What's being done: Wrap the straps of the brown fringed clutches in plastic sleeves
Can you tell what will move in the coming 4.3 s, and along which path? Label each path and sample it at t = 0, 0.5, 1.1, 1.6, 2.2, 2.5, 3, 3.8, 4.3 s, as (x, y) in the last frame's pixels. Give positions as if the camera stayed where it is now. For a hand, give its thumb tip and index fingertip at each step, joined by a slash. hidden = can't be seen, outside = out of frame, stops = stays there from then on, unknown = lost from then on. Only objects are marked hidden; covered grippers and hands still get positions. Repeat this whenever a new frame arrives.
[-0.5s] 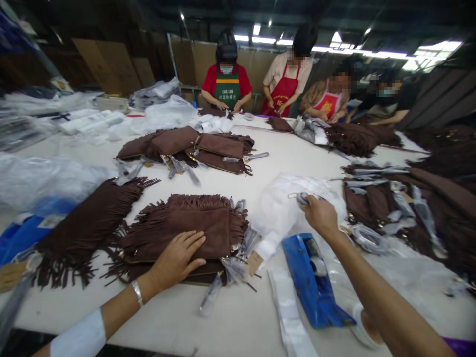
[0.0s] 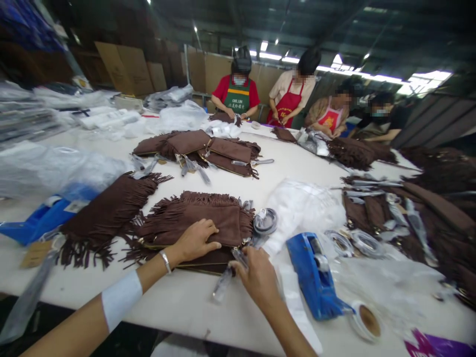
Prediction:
left hand: (220, 245)/(221, 234) (229, 243)/(238, 243) (216, 247)/(220, 239) (213, 242)/(218, 243) (214, 251)/(210, 256) (177, 258)/(176, 260) (208, 245)/(215, 234) (192, 236)/(215, 228) (192, 242)/(216, 226)
right hand: (238, 258)/(243, 253) (231, 260)/(230, 261) (232, 246)/(229, 244) (232, 239)/(229, 236) (231, 246)/(225, 236) (231, 247)/(227, 239) (233, 232)/(229, 230) (237, 244)/(224, 230) (224, 240)/(222, 231)

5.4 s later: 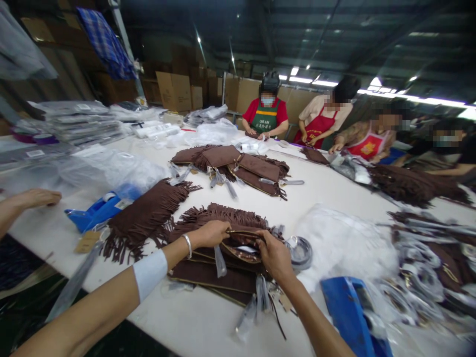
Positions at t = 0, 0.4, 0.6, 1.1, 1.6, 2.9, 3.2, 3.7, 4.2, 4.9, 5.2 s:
brown fringed clutch: (227, 236) (231, 227) (231, 226) (231, 228) (228, 231) (227, 236) (222, 235) (217, 229) (222, 233) stops
left hand: (228, 235)/(229, 235) (230, 231)/(220, 233) (228, 231)/(220, 233) (222, 236)/(226, 238) (217, 249)/(233, 241) (173, 257)/(175, 254) (220, 278)/(228, 266) (218, 271)/(224, 264) (231, 263)/(234, 263) (245, 256)/(255, 251) (243, 258)/(251, 247)
right hand: (261, 241)/(255, 235) (258, 231)/(252, 230) (258, 233)/(253, 231) (259, 247)/(251, 239) (244, 238)/(244, 241) (247, 254)/(246, 255) (246, 253)/(248, 254) (255, 235)/(251, 231) (257, 260)/(250, 266) (263, 263)/(253, 256) (266, 262)/(256, 250)

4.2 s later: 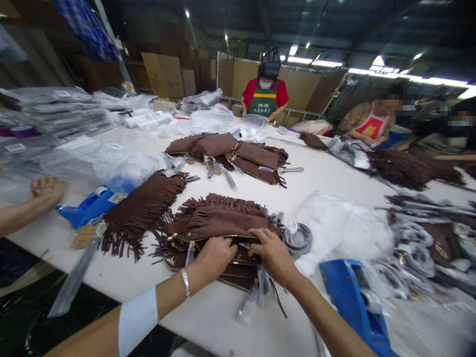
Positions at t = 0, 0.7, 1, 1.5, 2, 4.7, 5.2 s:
brown fringed clutch: (222, 223) (219, 226) (216, 224) (218, 224) (219, 224) (256, 223) (256, 223)
left hand: (232, 253)/(235, 252) (245, 245)/(256, 239) (244, 247)/(251, 236) (251, 254)/(256, 237) (250, 261)/(252, 250) unknown
right hand: (258, 249)/(251, 255) (264, 251)/(254, 244) (267, 250)/(256, 239) (268, 249)/(260, 244) (268, 257)/(255, 247) outside outside

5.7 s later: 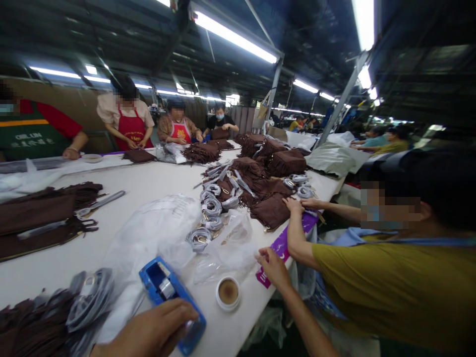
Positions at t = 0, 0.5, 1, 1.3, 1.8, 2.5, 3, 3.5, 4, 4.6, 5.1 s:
brown fringed clutch: (33, 329) (33, 329) (33, 329) (33, 329) (33, 329) (33, 329) (33, 329) (33, 329) (33, 329) (33, 329) outside
translucent plastic bag: (227, 248) (227, 238) (227, 240) (229, 243) (226, 237) (224, 239) (223, 240) (226, 239) (233, 238) stops
left hand: (202, 313)/(214, 310) (215, 254)/(224, 241) (213, 270)/(221, 256) (215, 265)/(224, 256) (235, 262)/(246, 249) unknown
right hand: (259, 255)/(259, 249) (246, 262)/(243, 259) (249, 257)/(244, 249) (261, 252)/(253, 247) (252, 254)/(249, 254) (266, 246)/(263, 248) (279, 237)/(278, 241) (290, 229)/(288, 231) (218, 303)/(214, 302) unknown

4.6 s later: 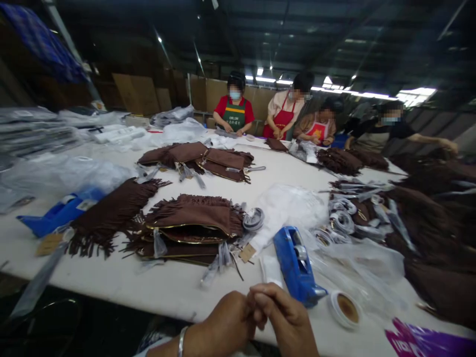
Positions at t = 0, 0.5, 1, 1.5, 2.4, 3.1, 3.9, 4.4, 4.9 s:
left hand: (253, 321)/(260, 331) (208, 232)/(216, 231) (202, 233)/(208, 229) (204, 230)/(208, 228) (204, 227)/(207, 230) (205, 227)/(206, 231) (201, 224)/(204, 229) (208, 226)/(209, 229) (256, 216)/(254, 217)
right hand: (258, 295)/(249, 293) (219, 238)/(216, 240) (224, 224)/(220, 226) (217, 228)/(215, 230) (215, 228)/(213, 231) (215, 229)/(212, 229) (208, 228)/(206, 230) (213, 231)/(208, 234) unknown

